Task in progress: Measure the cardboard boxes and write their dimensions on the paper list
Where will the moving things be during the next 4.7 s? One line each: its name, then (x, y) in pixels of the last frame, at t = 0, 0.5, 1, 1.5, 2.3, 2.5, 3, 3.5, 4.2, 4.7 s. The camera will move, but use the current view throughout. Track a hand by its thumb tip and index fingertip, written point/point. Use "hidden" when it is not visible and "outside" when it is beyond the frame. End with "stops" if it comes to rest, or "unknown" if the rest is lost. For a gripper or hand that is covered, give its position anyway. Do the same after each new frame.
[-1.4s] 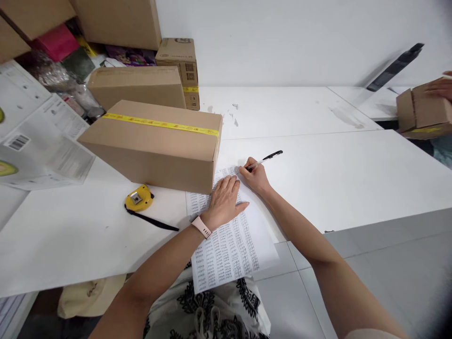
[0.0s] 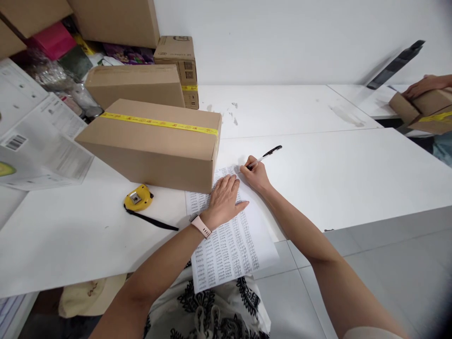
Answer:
yellow tape measure: (138, 198) (138, 198) (138, 198) (138, 198) (138, 198) (138, 198) (138, 198) (138, 198) (136, 199) (147, 188)
black and white pen: (262, 157) (262, 158) (264, 158) (264, 158) (263, 158) (263, 158) (264, 158) (255, 172) (244, 181) (244, 181)
left hand: (248, 201)/(239, 182) (248, 201)/(240, 181) (248, 200)/(240, 181) (248, 200)/(240, 181) (248, 201)/(240, 181) (248, 201)/(239, 181) (248, 201)/(240, 181) (247, 201)/(240, 181) (140, 196)/(139, 198) (151, 201)/(143, 187)
right hand: (242, 168)/(247, 170) (242, 167)/(248, 169) (243, 167)/(249, 169) (242, 167)/(248, 170) (243, 168)/(249, 170) (243, 167)/(249, 169) (242, 166)/(249, 168) (259, 161)/(249, 157) (260, 157)/(253, 154) (258, 173)/(258, 165)

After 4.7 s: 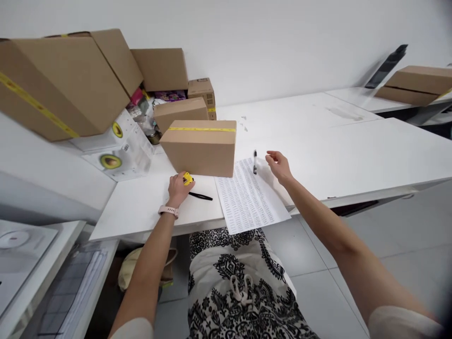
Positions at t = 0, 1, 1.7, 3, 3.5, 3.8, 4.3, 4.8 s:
yellow tape measure: (186, 179) (174, 197) (207, 213) (136, 203) (145, 194) (149, 191) (146, 191) (144, 191)
sealed cardboard box with yellow tape: (201, 147) (197, 148) (203, 173) (204, 178) stops
left hand: (193, 183)/(187, 175) (166, 187)/(181, 183) (221, 227)/(204, 191) (138, 192)/(142, 189) (147, 183)/(153, 183) (145, 182)/(154, 183) stops
right hand: (267, 157)/(267, 154) (210, 151)/(211, 134) (251, 192)/(242, 187) (236, 142)/(241, 146) (232, 146)/(236, 151) stops

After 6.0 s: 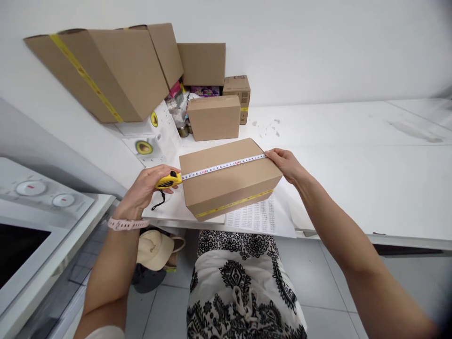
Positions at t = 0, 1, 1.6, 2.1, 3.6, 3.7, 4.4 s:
yellow tape measure: (169, 180) (258, 258) (289, 229) (275, 214) (261, 242) (237, 243) (161, 193)
left hand: (175, 171)/(180, 173) (266, 264)/(268, 221) (300, 234)/(287, 206) (284, 208)/(267, 188) (268, 257)/(249, 204) (256, 258)/(237, 206) (157, 197)/(158, 170)
right hand: (261, 153)/(268, 160) (236, 137)/(245, 144) (227, 146)/(235, 145) (228, 144)/(234, 143) unknown

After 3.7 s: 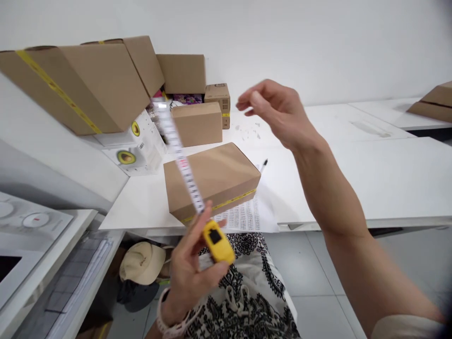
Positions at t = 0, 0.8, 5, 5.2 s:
yellow tape measure: (218, 244) (143, 203) (264, 219) (262, 219)
left hand: (236, 255)/(217, 209) (139, 207)/(141, 180) (264, 212)/(255, 190) (265, 212)/(255, 190)
right hand: (256, 95)/(246, 106) (259, 180)/(261, 158) unknown

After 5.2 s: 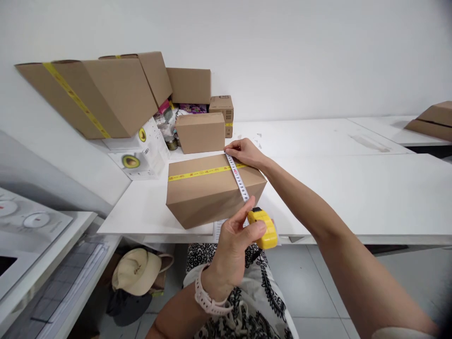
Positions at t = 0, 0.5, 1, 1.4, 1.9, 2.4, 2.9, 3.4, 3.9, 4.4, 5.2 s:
yellow tape measure: (262, 228) (273, 254) (293, 240) (300, 205) (300, 189) stops
black and white pen: hidden (268, 175) (268, 175) (268, 175) (268, 175) (283, 167) (286, 168) (279, 168) stops
sealed cardboard box with yellow tape: (215, 188) (215, 188) (215, 188) (215, 188) (207, 183) (174, 177) (171, 181) stops
left hand: (265, 220)/(255, 198) (283, 276)/(264, 226) (296, 257)/(290, 220) (298, 212)/(302, 203) (280, 220)/(284, 200) (249, 199)/(247, 184) (260, 196)/(257, 183) stops
right hand: (225, 151)/(225, 154) (310, 209)/(313, 203) (309, 221)/(298, 209) (288, 171)/(282, 171) (273, 165)/(271, 168) (261, 169)/(262, 170) (266, 171)/(272, 174) (263, 177)/(266, 178) stops

